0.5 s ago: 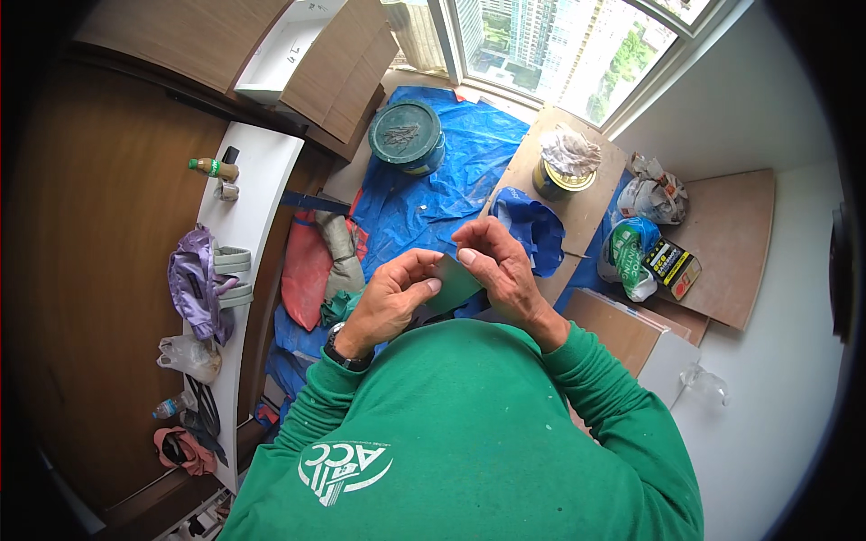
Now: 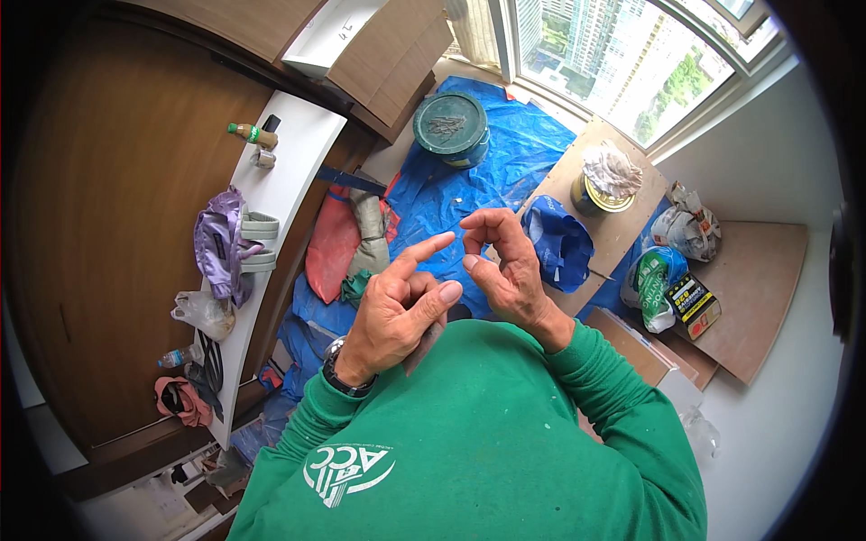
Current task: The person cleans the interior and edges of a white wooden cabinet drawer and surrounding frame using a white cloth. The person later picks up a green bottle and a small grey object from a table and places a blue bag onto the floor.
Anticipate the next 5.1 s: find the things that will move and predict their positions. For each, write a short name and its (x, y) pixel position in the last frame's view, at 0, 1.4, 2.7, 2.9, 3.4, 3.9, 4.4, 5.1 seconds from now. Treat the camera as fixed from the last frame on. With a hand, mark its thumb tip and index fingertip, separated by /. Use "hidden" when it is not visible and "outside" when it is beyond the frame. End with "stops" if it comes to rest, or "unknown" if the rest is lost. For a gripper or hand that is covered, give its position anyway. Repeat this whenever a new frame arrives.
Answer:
flat metal scraper blade: (424, 345) (469, 375) (436, 338) (411, 320) hidden hidden hidden (436, 321)
left hand: (456, 290)/(455, 254) (498, 325)/(498, 282) (447, 280)/(449, 268) (415, 270)/(420, 267) (378, 343)/(377, 352) (367, 359)/(367, 363) (355, 407)/(357, 411) (455, 293)/(453, 288)
right hand: (470, 259)/(469, 224) (491, 285)/(489, 242) (497, 260)/(490, 277) (483, 259)/(479, 251) (545, 271)/(572, 255) (564, 246)/(561, 244) (560, 242)/(558, 242) (555, 270)/(563, 263)

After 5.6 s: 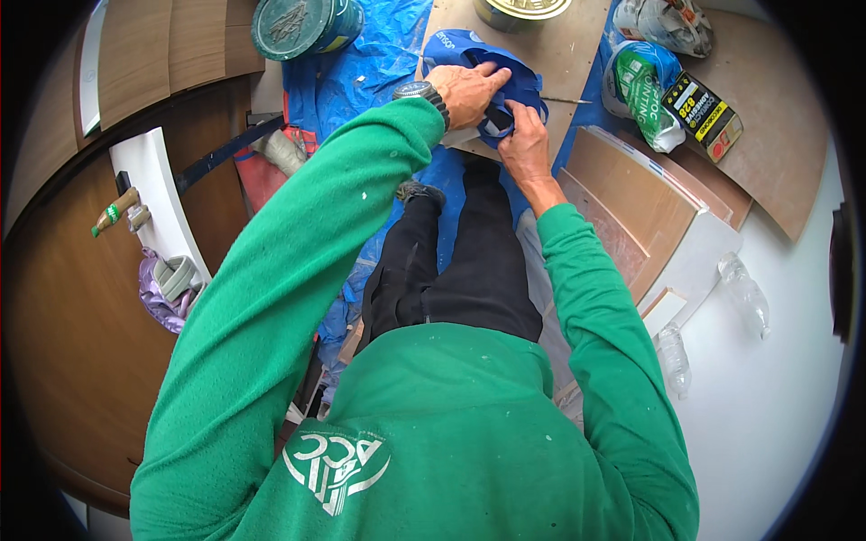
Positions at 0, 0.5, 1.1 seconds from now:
flat metal scraper blade: (459, 135) (406, 144) (407, 168)
blue fabric bag: (490, 84) (478, 65) (465, 56)
left hand: (474, 102)/(501, 73) (430, 112)/(438, 108) (409, 120)/(437, 96)
right hand: (513, 126)/(514, 101) (515, 113)/(509, 85) (503, 81)/(507, 78)

